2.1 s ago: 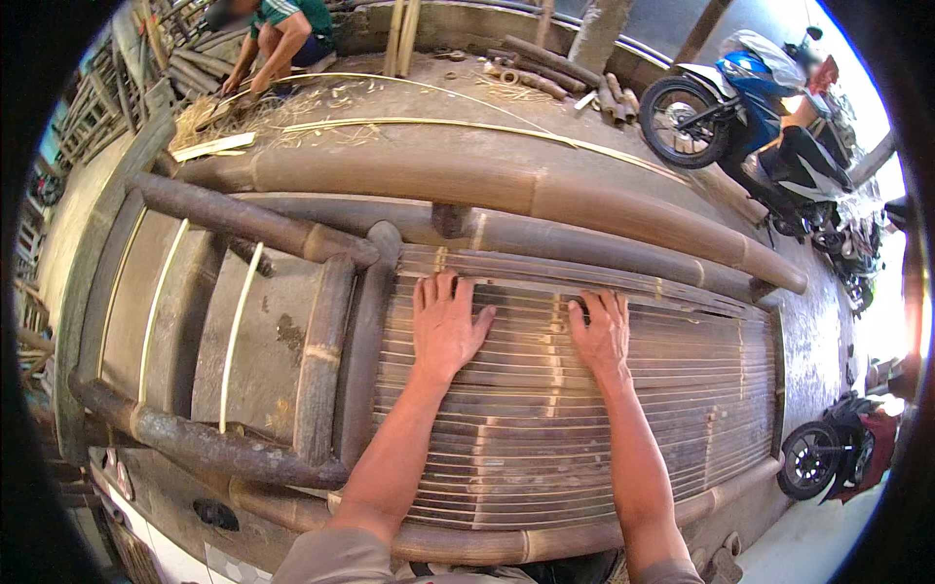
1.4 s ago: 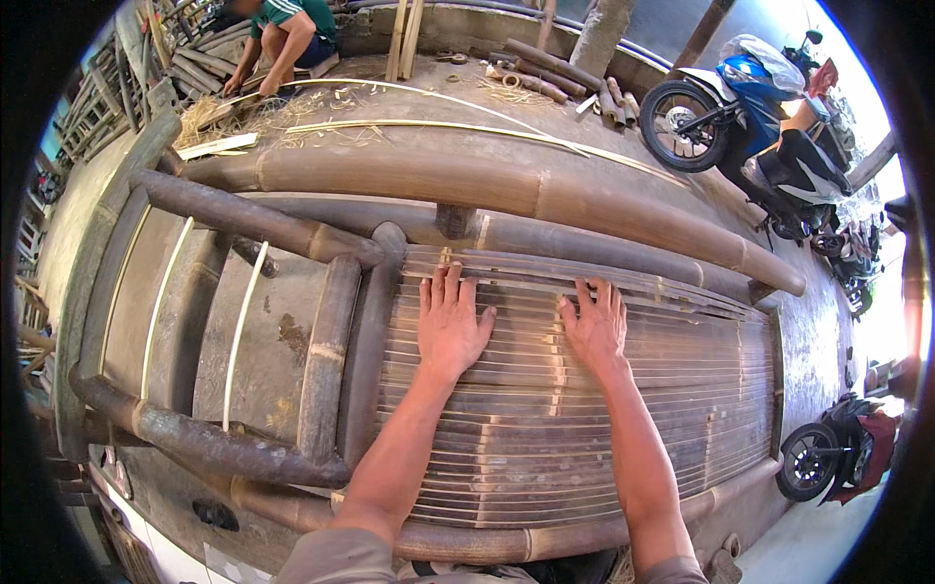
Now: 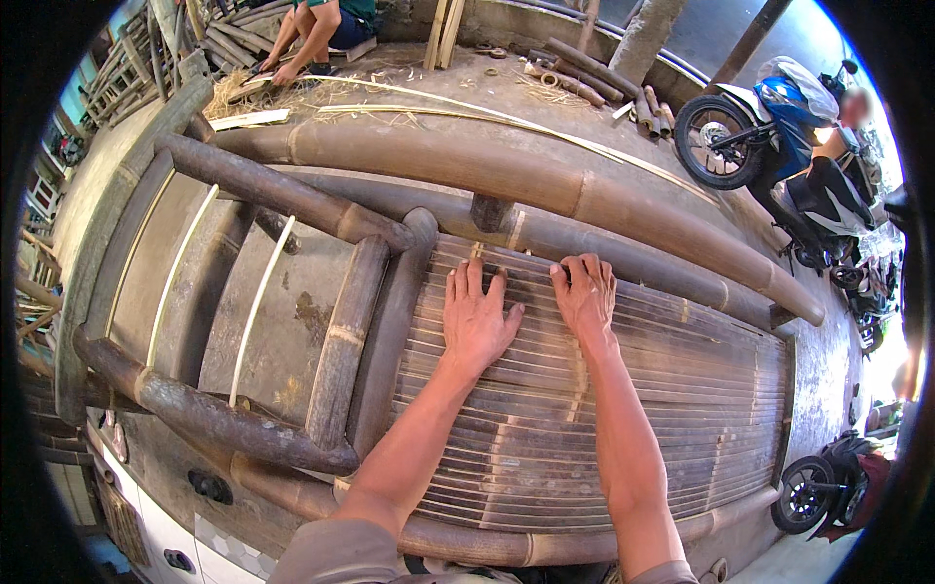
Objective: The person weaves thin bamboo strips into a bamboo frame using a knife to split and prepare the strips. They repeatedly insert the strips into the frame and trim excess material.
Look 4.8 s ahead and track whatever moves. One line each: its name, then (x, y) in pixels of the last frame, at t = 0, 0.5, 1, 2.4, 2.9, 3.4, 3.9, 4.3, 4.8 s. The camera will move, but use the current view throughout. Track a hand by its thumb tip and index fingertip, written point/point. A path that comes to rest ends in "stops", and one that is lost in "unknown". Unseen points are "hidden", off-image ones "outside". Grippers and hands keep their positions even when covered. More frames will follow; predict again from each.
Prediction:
left hand: (517, 308)/(498, 269) (500, 264)/(482, 236) (500, 254)/(486, 244) (494, 277)/(475, 243) (493, 271)/(474, 236) (664, 324)/(672, 292) (747, 347)/(745, 319) (750, 353)/(747, 322) (769, 358)/(766, 330)
right hand: (556, 270)/(567, 266) (558, 268)/(571, 263) (566, 267)/(577, 265) (586, 298)/(617, 272) (614, 361)/(638, 336) (687, 476)/(712, 465) (686, 482)/(710, 472) stops

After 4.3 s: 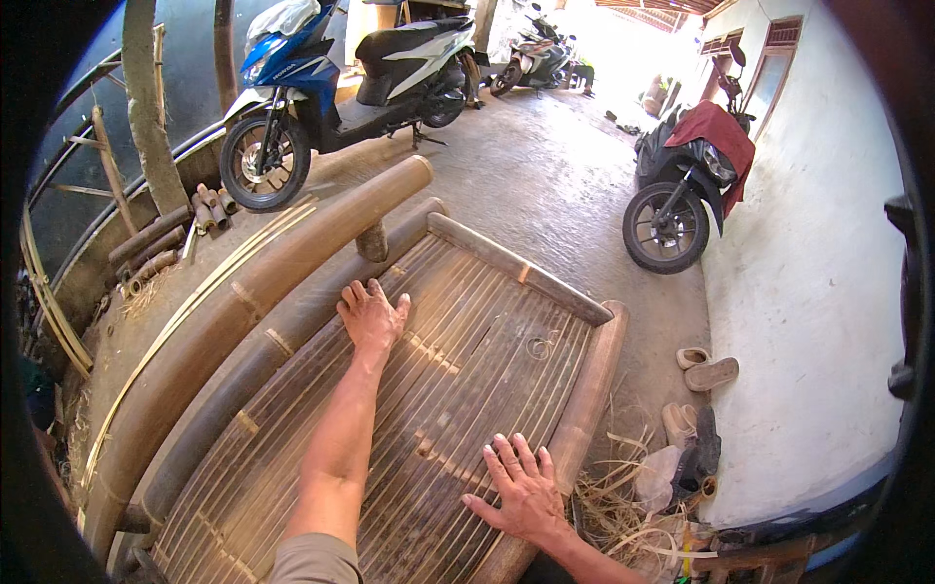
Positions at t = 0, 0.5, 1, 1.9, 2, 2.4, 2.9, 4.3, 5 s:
left hand: (404, 296)/(369, 282) (439, 260)/(407, 249) (446, 251)/(415, 243) (429, 242)/(416, 244) (430, 244)/(417, 245) (425, 249)/(419, 254) (422, 249)/(412, 247) (447, 355)/(432, 326) (513, 491)/(481, 444)
right hand: (467, 498)/(491, 450) (469, 501)/(491, 453) (470, 508)/(486, 458) (469, 512)/(483, 463) (471, 509)/(483, 462) (490, 344)/(500, 306) (451, 276)/(462, 247) (470, 514)/(481, 488) (505, 524)/(506, 524)

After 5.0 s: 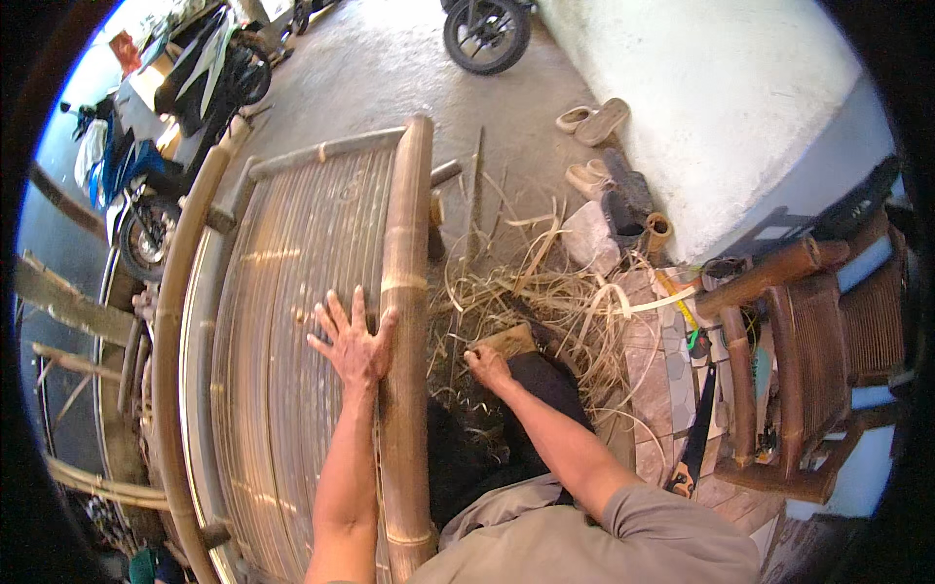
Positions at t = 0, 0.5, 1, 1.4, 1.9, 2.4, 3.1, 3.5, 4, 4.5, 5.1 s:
long bamboo strip: (476, 204) (470, 242) (463, 251) (490, 264) (335, 231) (262, 225) (244, 220) (215, 329) (281, 521) (246, 482) (275, 268)
machete with wooden handle: (532, 321) (532, 321) (532, 321) (532, 321) (532, 321) (536, 329) (585, 327) (693, 235) (578, 221) (680, 109) hidden
left hand: (395, 313)/(354, 292) (390, 316)/(353, 295) (382, 316)/(351, 296) (376, 311)/(346, 294) (397, 253)/(422, 248) (323, 273)/(345, 270) (301, 335)/(315, 327) (82, 464)/(122, 455) unknown
right hand: (465, 354)/(474, 354) (450, 389)/(458, 389) (441, 378)/(452, 382) (492, 361)/(496, 374) (489, 392)/(496, 390) (543, 366)/(561, 352) (602, 386)/(598, 394) (668, 370)/(677, 328) (499, 406)/(535, 393) (379, 316)/(431, 291) unknown

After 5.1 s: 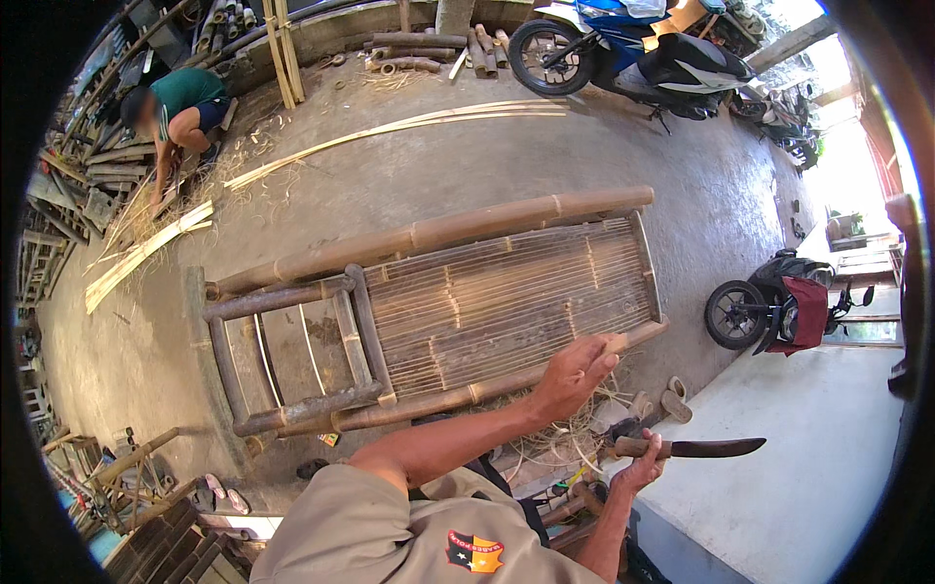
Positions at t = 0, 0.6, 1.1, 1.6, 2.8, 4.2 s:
long bamboo strip: (612, 346) (661, 375) (687, 447) (685, 467) (681, 491) (686, 499)
machete with wooden handle: (694, 448) (725, 414) (751, 474) (748, 496) (725, 489) (654, 480)
left hand: (610, 357)/(616, 337) (659, 387)/(666, 374) (683, 458)/(694, 449) (681, 477)/(689, 468) (681, 487)/(691, 467) (720, 484)/(699, 480)
right hand: (661, 438)/(652, 436) (675, 447)/(678, 429) (703, 495)/(703, 464) (700, 515)/(704, 487) (676, 509)/(688, 486) (621, 478)/(628, 481)

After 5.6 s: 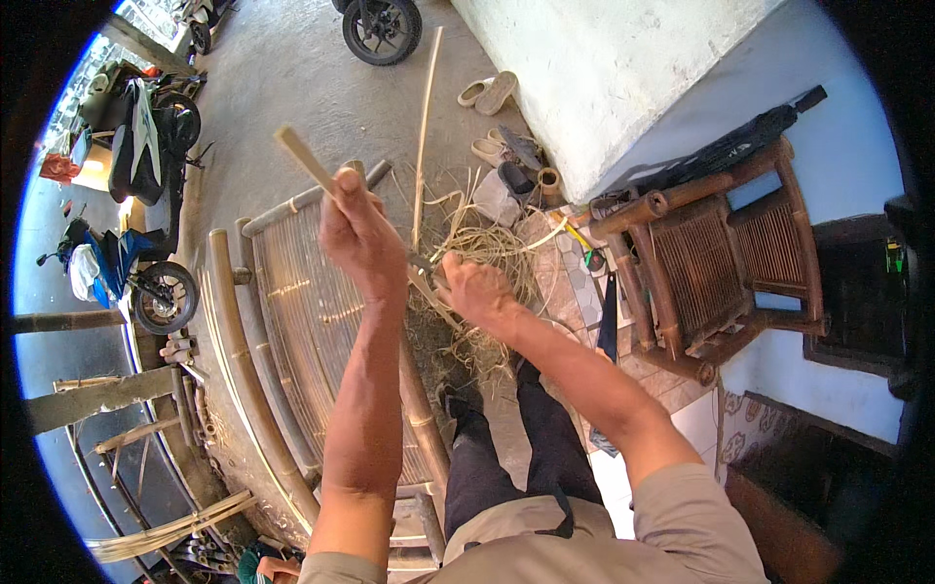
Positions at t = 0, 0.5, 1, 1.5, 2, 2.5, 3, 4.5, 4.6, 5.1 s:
long bamboo strip: (383, 237) (360, 241) (339, 275) (345, 289) (328, 308) (326, 294) (321, 291) (361, 305) (367, 305) (385, 329)
machete with wooden handle: (422, 266) (424, 295) (384, 288) (400, 325) (425, 339) (386, 292) (388, 293) (432, 317) (435, 313) (417, 288)
left hand: (344, 182)/(371, 222) (310, 189)/(343, 226) (253, 259)/(301, 266) (239, 286)/(291, 288) (294, 322)/(336, 302) (266, 280)/(295, 308) (258, 273)/(283, 307) (305, 312)/(331, 308) (314, 310)/(337, 306) (328, 339)/(345, 335)
right hand: (431, 295)/(450, 282) (430, 304)/(445, 295) (414, 332)/(428, 324) (408, 344)/(419, 335) (424, 350)/(439, 347) (400, 321)/(415, 331) (393, 320)/(408, 327) (431, 326)/(442, 328) (432, 323)/(445, 324) (429, 313)/(434, 309)

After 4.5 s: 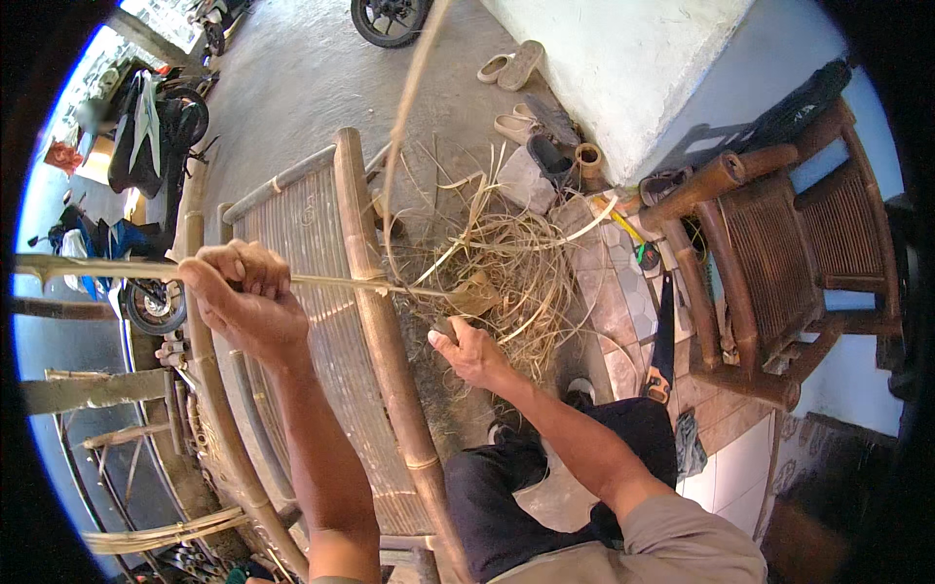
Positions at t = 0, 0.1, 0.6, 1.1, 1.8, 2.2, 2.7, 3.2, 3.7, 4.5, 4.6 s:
long bamboo strip: (285, 277) (290, 277) (327, 325) (344, 321) (326, 306) (324, 296) (339, 274) (328, 352) (377, 416) stops
machete with wooden handle: (435, 321) (440, 316) (415, 280) (422, 301) (451, 301) (450, 308) (495, 326) (479, 344) (472, 365) (451, 358) (456, 343)
left hand: (179, 278)/(239, 281) (183, 271)/(244, 277) (180, 323)/(242, 326) (184, 323)/(239, 329) (152, 319)/(200, 331) (144, 304)/(186, 318) (157, 250)/(198, 255) (181, 386)/(238, 368) (267, 506)/(304, 462) (257, 512)/(296, 475) (255, 512)/(294, 475)
right hand: (433, 333)/(450, 338) (434, 328)/(455, 332) (432, 315)/(441, 311) (443, 319)/(452, 312) (458, 324)/(466, 309) (463, 318)/(473, 316) (500, 317)/(511, 322) (480, 357)/(480, 343) (450, 385)/(453, 366) (450, 371)/(460, 363) (450, 363)/(462, 356)

